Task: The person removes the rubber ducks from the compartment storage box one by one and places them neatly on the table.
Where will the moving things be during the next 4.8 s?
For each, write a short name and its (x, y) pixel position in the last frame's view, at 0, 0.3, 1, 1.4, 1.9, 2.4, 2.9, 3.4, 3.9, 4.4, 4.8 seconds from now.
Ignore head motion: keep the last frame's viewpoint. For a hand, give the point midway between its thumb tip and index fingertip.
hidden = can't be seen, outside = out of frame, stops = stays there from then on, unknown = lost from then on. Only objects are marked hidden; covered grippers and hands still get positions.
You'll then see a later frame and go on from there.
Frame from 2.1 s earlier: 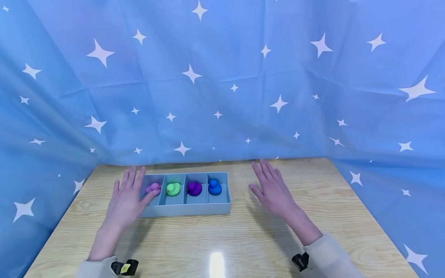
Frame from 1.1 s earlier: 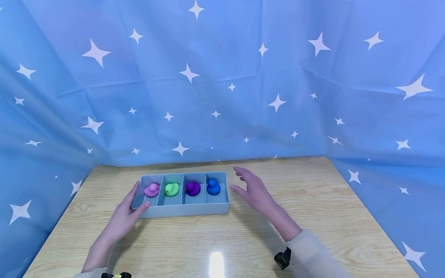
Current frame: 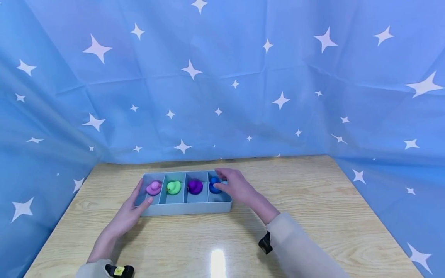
blue rubber duck: (216, 185) (216, 185) (215, 185) (214, 186) (215, 191) (215, 192) (216, 192) (217, 183) (222, 177) (235, 176) (243, 182)
right hand: (219, 178) (217, 179) (216, 177) (216, 178) (216, 183) (216, 186) (217, 188) (217, 180) (224, 173) (239, 173) (247, 180)

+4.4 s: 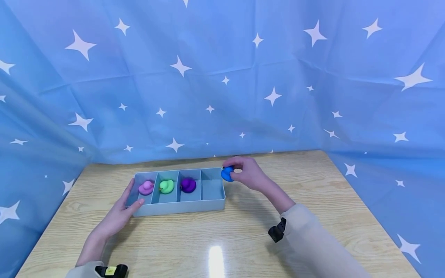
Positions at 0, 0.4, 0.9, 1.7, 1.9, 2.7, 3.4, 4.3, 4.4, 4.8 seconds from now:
blue rubber duck: (227, 174) (236, 179) (241, 187) stops
right hand: (231, 170) (240, 177) (246, 187) (245, 188) (242, 186) (241, 185) (245, 186) (245, 186) (244, 184) (235, 175)

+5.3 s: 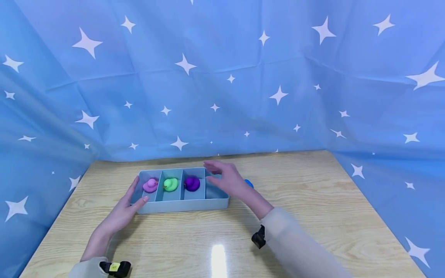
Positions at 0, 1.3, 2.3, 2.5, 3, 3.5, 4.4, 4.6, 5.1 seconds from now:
dark purple rubber duck: (192, 183) (191, 183) (190, 187) (190, 187) (190, 189) (190, 190) (193, 178) (194, 176) (202, 172)
right hand: (210, 171) (191, 180) (190, 182) (189, 183) (189, 187) (189, 187) (196, 174) (198, 172) (207, 170)

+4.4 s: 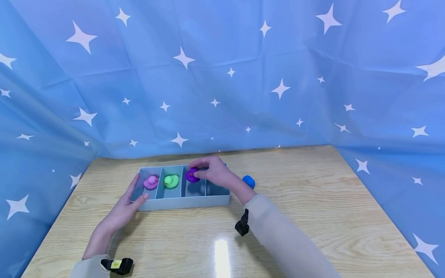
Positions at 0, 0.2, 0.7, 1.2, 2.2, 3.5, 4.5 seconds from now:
dark purple rubber duck: (193, 175) (194, 173) (202, 170) (221, 168) (255, 172) (269, 182) (269, 183)
right hand: (196, 171) (199, 170) (207, 167) (227, 164) (261, 169) (276, 182) (273, 181)

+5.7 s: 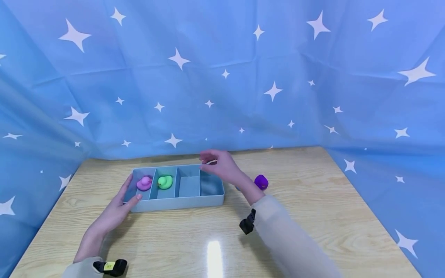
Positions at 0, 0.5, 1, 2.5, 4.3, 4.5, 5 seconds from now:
right hand: (204, 162) (178, 164) (163, 176) (164, 180) stops

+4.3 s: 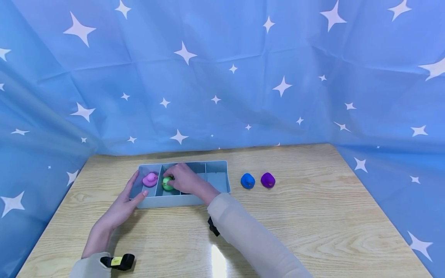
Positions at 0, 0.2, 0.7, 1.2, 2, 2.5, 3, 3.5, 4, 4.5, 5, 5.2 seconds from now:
green rubber duck: (168, 184) (168, 184) (169, 182) (170, 178) (187, 168) (209, 162) (223, 163) (236, 167) (244, 166) (258, 165) (271, 166) (275, 167)
right hand: (169, 181) (169, 181) (170, 180) (172, 177) (192, 165) (215, 159) (229, 160) (243, 163) (251, 163) (265, 163) (279, 163) (282, 165)

